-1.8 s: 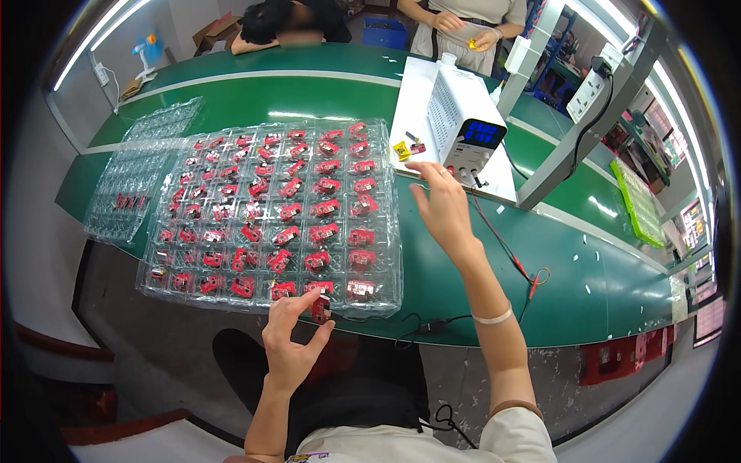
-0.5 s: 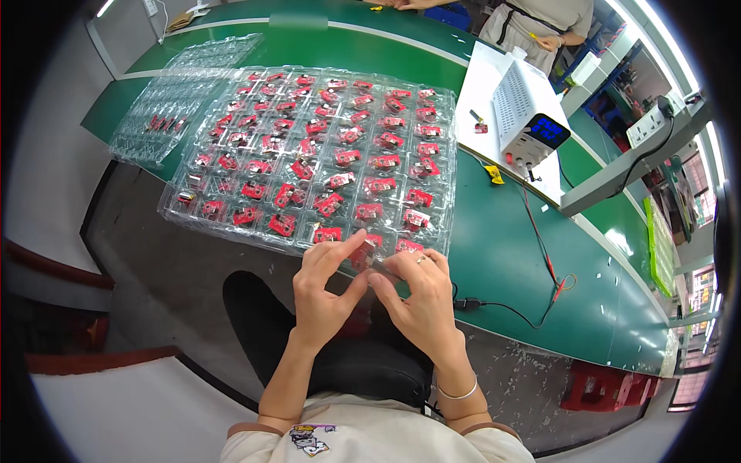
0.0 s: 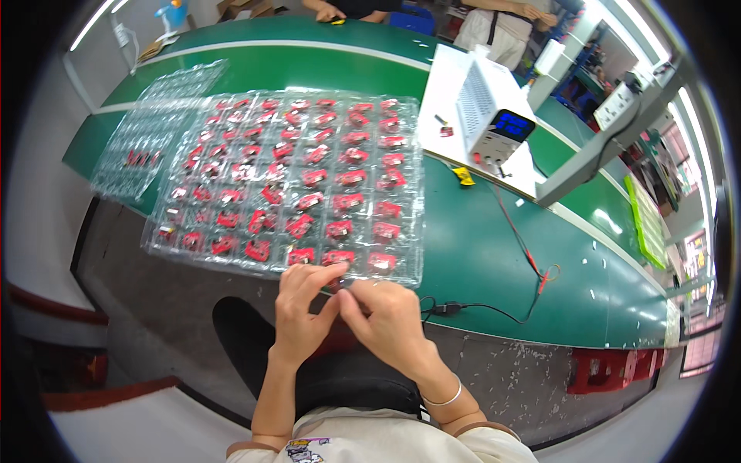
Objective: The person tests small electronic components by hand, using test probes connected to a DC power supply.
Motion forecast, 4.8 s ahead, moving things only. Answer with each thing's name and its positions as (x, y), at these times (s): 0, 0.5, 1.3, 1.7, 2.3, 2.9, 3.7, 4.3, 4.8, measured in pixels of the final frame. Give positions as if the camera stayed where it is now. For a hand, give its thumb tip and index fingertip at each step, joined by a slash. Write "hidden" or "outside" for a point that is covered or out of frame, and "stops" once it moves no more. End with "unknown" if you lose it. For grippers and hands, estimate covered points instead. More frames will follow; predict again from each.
black test cable with metal plug: (350, 285) (372, 296) (352, 299) (332, 303) (327, 297) (330, 307) (336, 301) (332, 303) (360, 304)
small red circuit board: (337, 280) (296, 255) (197, 216) stops
small red circuit board: (192, 241) (192, 241) (192, 241) (190, 244) (308, 287) (318, 295) (327, 293) (323, 296) (216, 252)
left hand: (339, 291)/(342, 264) (316, 269)/(300, 232) (187, 233)/(192, 221) (188, 245)/(190, 242) (297, 288)/(303, 278) (311, 298)/(312, 288) (335, 313)/(329, 275) (324, 312)/(321, 276) (227, 260)/(214, 234)
right hand: (342, 295)/(357, 305) (367, 300)/(378, 312) (346, 305)/(358, 312) (328, 309)/(337, 314) (318, 305)/(328, 308) (325, 313)/(344, 320) (330, 304)/(347, 315) (324, 308)/(344, 317) (348, 314)/(364, 322)

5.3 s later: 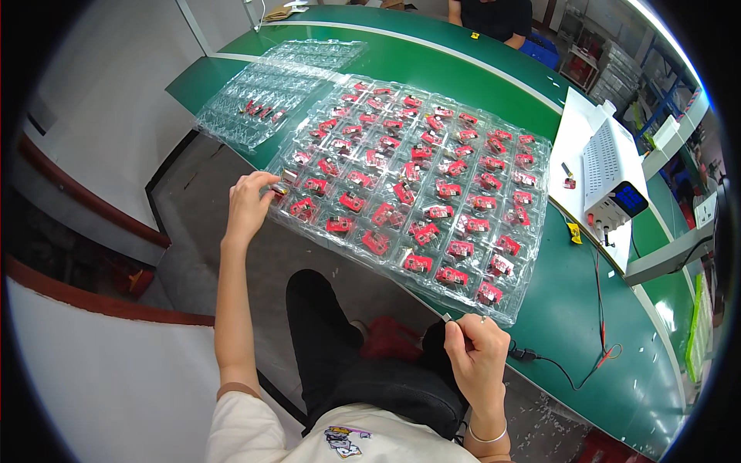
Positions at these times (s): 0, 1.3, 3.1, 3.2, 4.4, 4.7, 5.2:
black test cable with metal plug: (448, 319) (427, 310) (448, 306) (447, 308) (436, 316) (434, 315) (447, 323)
small red circuit board: (278, 191) (285, 200) (433, 304) (432, 306) (430, 308) (427, 308) (318, 208)
left hand: (273, 192)/(276, 182) (303, 201)/(289, 197) (436, 313)/(437, 280) (437, 315)/(438, 282) (426, 320)/(440, 289) (425, 317)/(438, 287) (325, 212)/(321, 188)
right hand: (446, 326)/(454, 339) (424, 319)/(427, 326) (443, 312)/(444, 325) (445, 312)/(445, 326) (428, 321)/(439, 329) (427, 321)/(437, 330) (444, 327)/(453, 343)

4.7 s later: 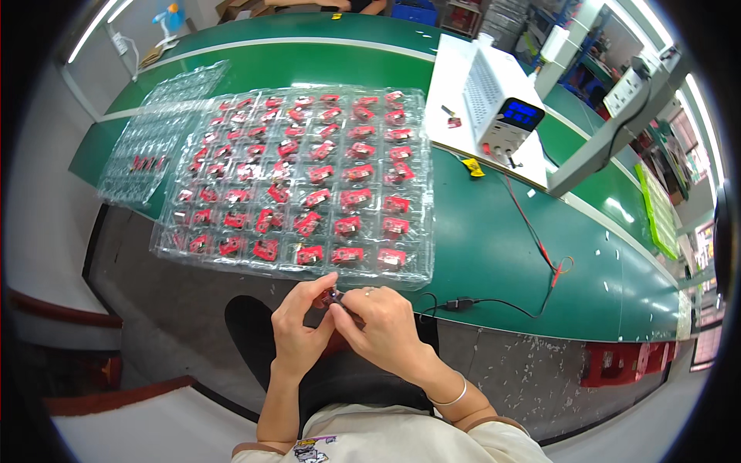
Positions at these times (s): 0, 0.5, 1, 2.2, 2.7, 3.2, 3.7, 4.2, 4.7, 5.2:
black test cable with metal plug: (342, 300) (356, 304) (356, 296) (330, 302) (341, 299) (343, 299) (352, 292) (365, 306) (360, 301) (352, 295)
small red circuit board: (329, 296) (208, 237) (175, 239) stops
small red circuit board: (181, 215) (181, 215) (183, 217) (304, 276) (333, 285) (334, 284) (339, 280) (350, 291) (350, 290) (342, 293)
left hand: (337, 304)/(334, 273) (218, 238)/(207, 217) (175, 224)/(172, 220) (312, 272)/(298, 272) (334, 292)/(324, 292) (334, 288)/(326, 293) (344, 290)/(337, 288) (354, 304)/(347, 274) (358, 309)/(355, 273) (348, 305)/(347, 276)
right hand: (337, 308)/(350, 313) (355, 309)/(371, 321) (356, 301)/(372, 313) (329, 308)/(344, 317) (333, 309)/(344, 318) (341, 302)/(349, 321) (344, 297)/(352, 304) (353, 304)/(373, 315) (352, 301)/(371, 314) (347, 302)/(364, 313)

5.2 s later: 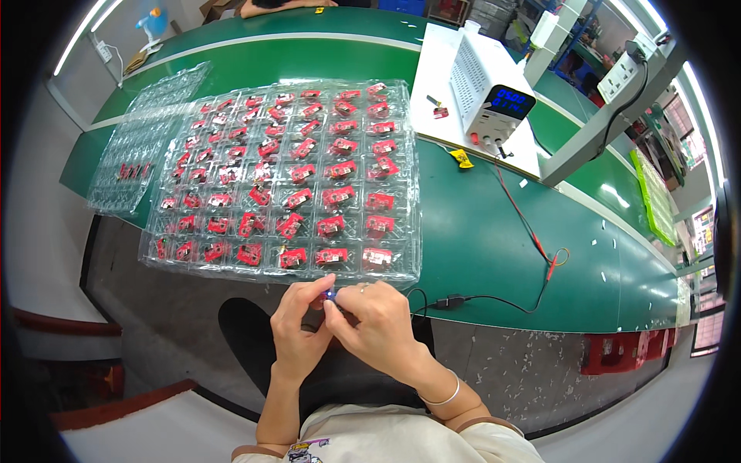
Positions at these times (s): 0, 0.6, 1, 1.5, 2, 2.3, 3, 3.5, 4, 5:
black test cable with metal plug: (335, 297) (353, 309) (345, 298) (320, 296) (331, 297) (328, 299) (334, 305) (336, 302) (335, 298) (329, 305)
small red circuit board: (325, 295) (167, 221) stops
small red circuit board: (168, 203) (168, 203) (171, 202) (251, 249) (311, 290) (309, 292) (314, 294) (315, 293) (316, 293) (311, 296)
left hand: (332, 307)/(329, 277) (166, 227)/(166, 207) (166, 210)/(171, 196) (263, 256)/(249, 223) (325, 299)/(310, 264) (324, 300)/(311, 263) (327, 302)/(315, 269) (330, 302)/(321, 270) (329, 303)/(319, 270) (322, 305)/(316, 271)
right hand: (330, 305)/(348, 315) (351, 313)/(370, 326) (345, 302)/(364, 317) (321, 299)/(338, 312) (328, 304)/(345, 314) (322, 307)/(340, 313) (324, 305)/(349, 320) (324, 305)/(346, 316) (323, 304)/(346, 316) (323, 311)/(349, 324)

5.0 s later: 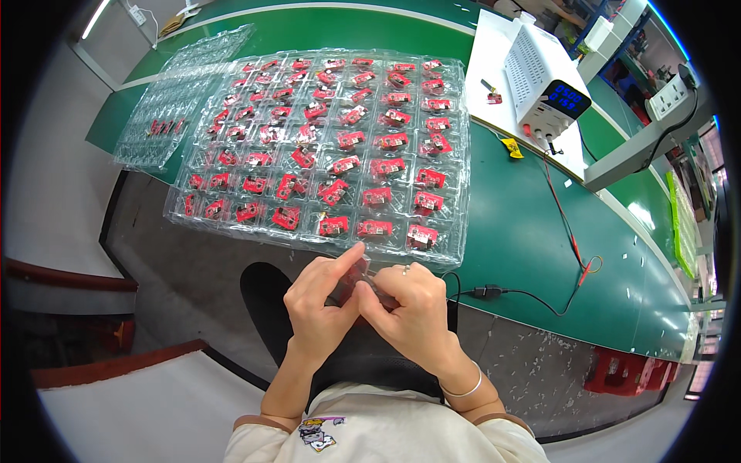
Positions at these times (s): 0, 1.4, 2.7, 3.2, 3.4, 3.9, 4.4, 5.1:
small red circuit board: (357, 270) (203, 160) stops
small red circuit board: (210, 141) (210, 141) (358, 249) (358, 262) (359, 262) stops
left hand: (360, 280)/(360, 243) (195, 168)/(203, 150) (364, 266)/(355, 228) (366, 277)/(360, 237) (370, 278)/(360, 238) (370, 273)/(365, 235) (371, 272)/(365, 233) (365, 269)/(365, 233)
right hand: (362, 286)/(388, 303) (363, 272)/(385, 287) (369, 272)/(387, 289) (363, 280)/(386, 296) (368, 279)/(388, 296) (371, 274)/(393, 293) (370, 272)/(392, 291) (366, 274)/(387, 291)

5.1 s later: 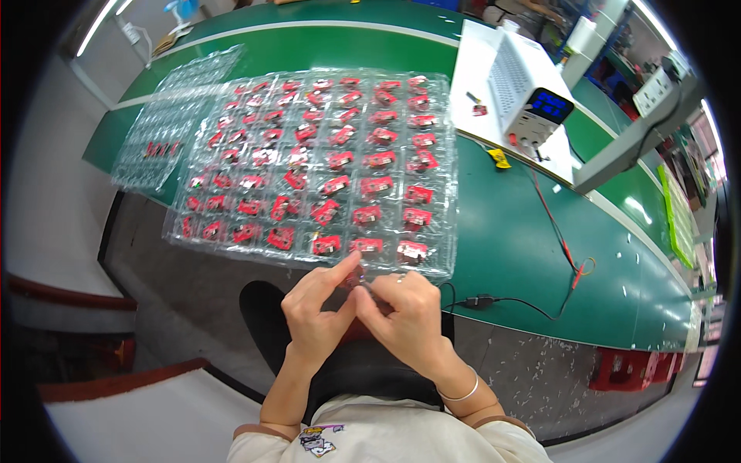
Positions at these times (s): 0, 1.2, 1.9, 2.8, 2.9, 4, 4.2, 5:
black test cable with metal plug: (366, 286) (375, 289) (366, 280) (372, 287) (372, 286) (375, 287) (366, 284) (383, 264)
small red circuit board: (352, 275) (201, 159) (201, 159) (201, 159) (201, 159) (201, 159) (201, 159) hidden
small red circuit board: (214, 139) (212, 138) (348, 264) (362, 276) (360, 277) (361, 275) (354, 275) (218, 143)
left hand: (357, 286)/(355, 252) (212, 144)/(212, 136) (348, 280)/(349, 234) (368, 310)/(362, 247) (369, 310)/(364, 250) (365, 298)/(367, 256) (359, 296)/(361, 256) (209, 139)/(217, 121)
right hand: (358, 291)/(379, 306) (370, 297)/(389, 310) (363, 285)/(380, 300) (366, 294)/(388, 310) (368, 295)/(390, 311) (365, 290)/(384, 304) (357, 292)/(378, 304) (376, 271)/(397, 289)

